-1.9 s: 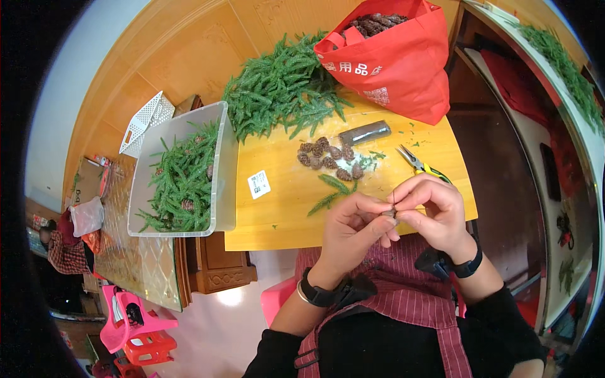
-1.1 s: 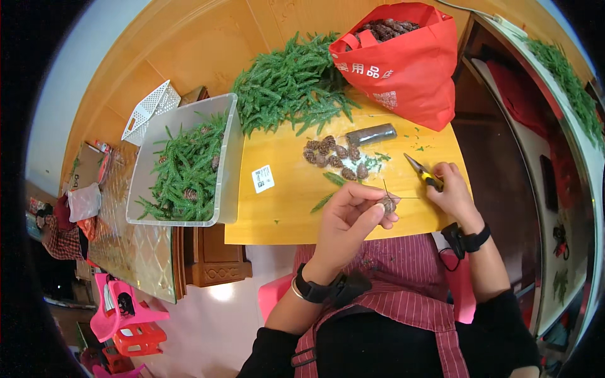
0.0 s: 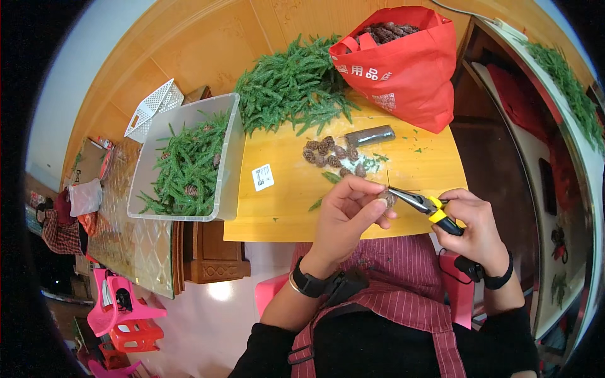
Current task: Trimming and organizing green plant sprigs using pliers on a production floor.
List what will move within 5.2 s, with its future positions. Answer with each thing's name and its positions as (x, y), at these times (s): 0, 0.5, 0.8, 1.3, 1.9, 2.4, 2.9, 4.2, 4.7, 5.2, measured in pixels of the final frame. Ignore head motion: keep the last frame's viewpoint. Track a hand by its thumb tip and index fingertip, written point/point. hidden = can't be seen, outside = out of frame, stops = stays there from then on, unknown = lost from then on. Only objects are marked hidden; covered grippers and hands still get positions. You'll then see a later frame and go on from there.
yellow and black needle-nose pliers: (432, 209) (433, 208) (432, 208) (432, 208) (433, 207) (435, 201) (423, 179) (417, 166) hidden hidden
small pine cone with wire: (386, 198) (387, 200) (386, 199) (386, 197) (388, 192) (373, 180) (378, 184) (419, 141) (376, 89) (369, 84)
green artificial pine sprig: (334, 184) (334, 184) (334, 184) (334, 184) (334, 184) (334, 184) (334, 184) (362, 165) (345, 71) (334, 66)
left hand: (378, 204)/(378, 188) (380, 205)/(379, 189) (381, 206)/(378, 190) (377, 196)/(385, 183) (386, 200)/(385, 180) (375, 190)/(369, 173) (373, 189)/(370, 181) (357, 186)/(353, 180) (346, 79)/(352, 86) (335, 81)/(338, 69)
right hand: (439, 227)/(451, 223) (441, 225)/(453, 222) (442, 224)/(453, 221) (442, 226)/(450, 220) (438, 226)/(447, 221) (440, 225)/(446, 221) (429, 195)/(438, 190) (426, 140)/(415, 128) (378, 96)/(377, 82) (368, 88)/(366, 81)

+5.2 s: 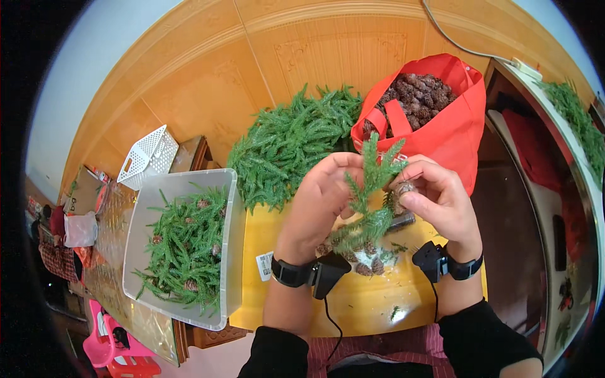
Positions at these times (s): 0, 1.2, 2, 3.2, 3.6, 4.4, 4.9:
small pine cone with wire: (406, 191) (408, 184) hidden hidden hidden (408, 211) (412, 223)
green artificial pine sprig: (372, 189) (374, 173) (390, 185) (405, 217) (396, 193) (372, 172) (372, 173)
left hand: (362, 184)/(364, 160) (369, 195)/(364, 160) (374, 214)/(373, 174) (389, 222)/(395, 183) (377, 202)/(361, 187) (364, 178)/(363, 158) (363, 174)/(364, 157)
right hand: (404, 198)/(401, 185) (407, 190)/(404, 174) (403, 186)/(400, 173) (401, 190)/(387, 199) (437, 154)/(421, 166) (399, 223)/(407, 201) (399, 234)/(408, 212)

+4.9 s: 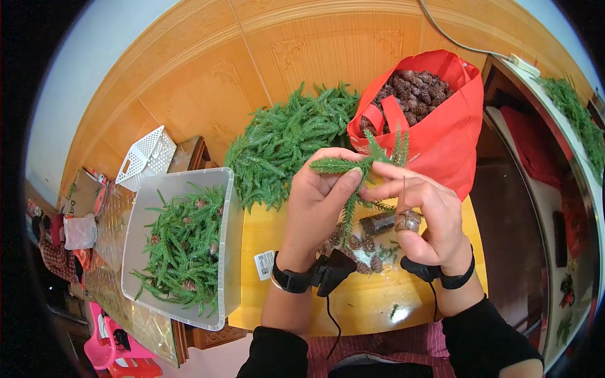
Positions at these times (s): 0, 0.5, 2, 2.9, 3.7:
small pine cone with wire: (407, 221) (394, 204) (391, 181) (385, 181) (388, 205)
green artificial pine sprig: (366, 170) (363, 168) (374, 171) (368, 176) (378, 199)
left hand: (358, 172)/(358, 155) (356, 171)/(360, 154) (366, 178)/(369, 164) (368, 180)/(368, 168) (384, 216)/(374, 199)
right hand: (394, 232)/(404, 210) (395, 210)/(396, 194) (394, 192)/(408, 161) (388, 194)/(403, 149) (388, 220)/(406, 146)

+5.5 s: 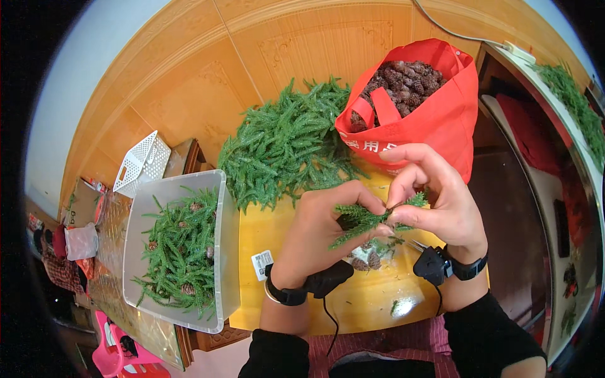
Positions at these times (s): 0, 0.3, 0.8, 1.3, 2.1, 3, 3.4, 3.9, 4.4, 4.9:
yellow and black needle-nose pliers: hidden hidden hidden (441, 258) (461, 309) (457, 314) (456, 292) (461, 312) (467, 297) (461, 297)
green artificial pine sprig: (376, 217) (380, 205) (379, 199) (386, 293) (388, 369) (386, 359) (385, 319) (385, 361) (404, 324) (405, 321)
left hand: (385, 231)/(376, 214) (383, 211)/(375, 198) (384, 211)/(373, 193) (389, 303)/(380, 287) outside/(384, 361) (387, 374)/(386, 352) (393, 324)/(381, 322) (393, 371)/(425, 288) (408, 332)/(406, 279) (402, 317)/(382, 312)
right hand: (395, 216)/(388, 156) (391, 198)/(394, 150) (414, 198)/(418, 141) (442, 277)/(444, 246) (460, 326)/(469, 316) (455, 329)/(475, 317) (454, 314)/(477, 304) (454, 330)/(481, 314) (462, 318)/(480, 305) (462, 317)/(478, 307)

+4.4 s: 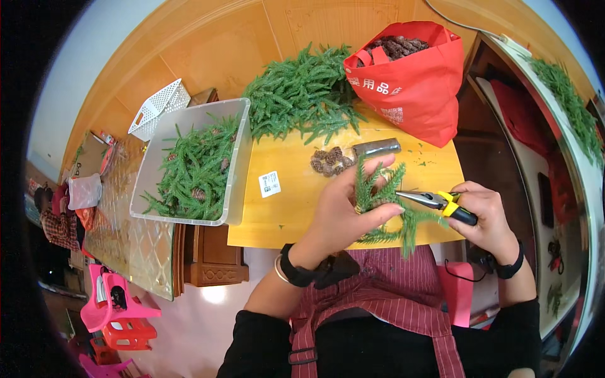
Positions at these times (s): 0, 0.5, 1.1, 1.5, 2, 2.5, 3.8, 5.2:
green artificial pine sprig: (389, 203) (391, 204) (383, 202) (382, 206) (383, 203) (381, 229) (385, 205) (388, 210)
left hand: (393, 213)/(389, 159) (388, 202)/(371, 189) (387, 200)/(375, 180) (384, 202)/(373, 182) (379, 201)/(372, 184) (381, 214)/(381, 200) (381, 203)/(376, 198) (380, 209)/(390, 194)
right hand: (444, 225)/(459, 212) (443, 224)/(458, 214) (442, 233)/(459, 228) (446, 235)/(458, 234) (445, 238)/(455, 228) (445, 244)/(452, 224) (437, 228)/(453, 219) (442, 237)/(456, 225)

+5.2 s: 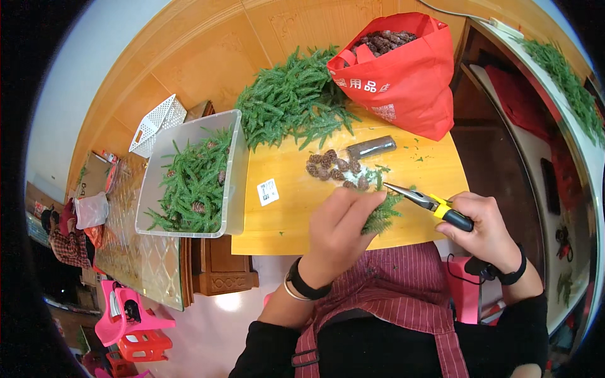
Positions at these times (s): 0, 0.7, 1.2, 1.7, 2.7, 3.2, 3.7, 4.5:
green artificial pine sprig: (380, 213) (380, 242) (380, 209) (380, 236) (382, 231) (385, 233) (384, 230) (387, 214)
left hand: (372, 212)/(380, 196) (378, 219)/(384, 198) (370, 209)/(373, 196) (380, 216)/(384, 193) (379, 209)/(381, 192) (386, 218)/(386, 196) (383, 214)/(384, 193) (379, 209)/(383, 189)
right hand: (441, 236)/(455, 223) (436, 241)/(445, 223) (437, 239)/(452, 229) (437, 240)/(442, 224) (441, 239)/(442, 222) (439, 235)/(447, 222) (438, 236)/(445, 222) (441, 235)/(457, 227)

